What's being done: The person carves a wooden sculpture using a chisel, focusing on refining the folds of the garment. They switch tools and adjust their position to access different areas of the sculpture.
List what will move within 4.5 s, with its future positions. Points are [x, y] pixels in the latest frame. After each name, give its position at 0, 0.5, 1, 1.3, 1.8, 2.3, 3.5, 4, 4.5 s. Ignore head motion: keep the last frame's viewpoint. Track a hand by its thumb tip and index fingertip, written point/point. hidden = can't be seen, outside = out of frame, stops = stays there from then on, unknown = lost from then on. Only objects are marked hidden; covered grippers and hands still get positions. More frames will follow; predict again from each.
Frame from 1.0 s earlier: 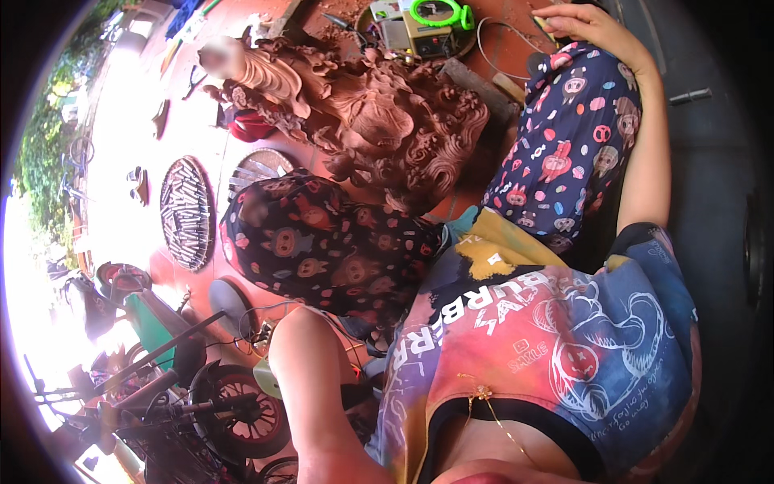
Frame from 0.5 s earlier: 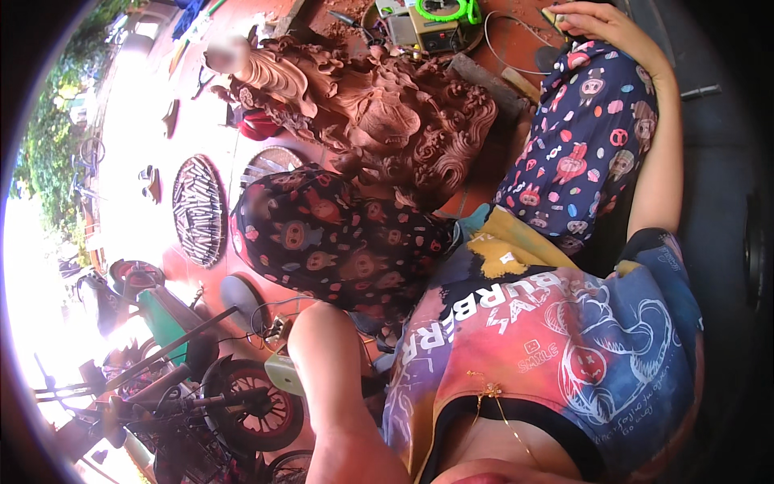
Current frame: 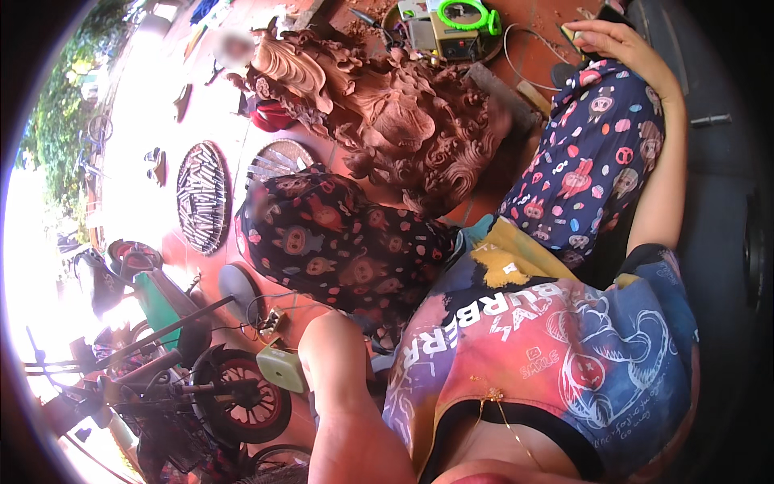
flat steel scraper blade: hidden hidden hidden [274, 219] [274, 219] [274, 219] [280, 227] [248, 186] [268, 31]
left hand: outside outside [278, 432]/[260, 429] [213, 296]/[208, 284] [194, 254]/[206, 234] [285, 209]/[291, 209] [293, 236]/[291, 245] [244, 209]/[248, 214] [218, 134]/[242, 147]
right hand: [589, 35]/[571, 28] [579, 34]/[564, 25] [600, 51]/[584, 47] [563, 108]/[543, 62] [405, 109]/[409, 46] [408, 98]/[412, 54] [413, 105]/[409, 58] [345, 106]/[319, 49] [286, 2]/[291, 29]

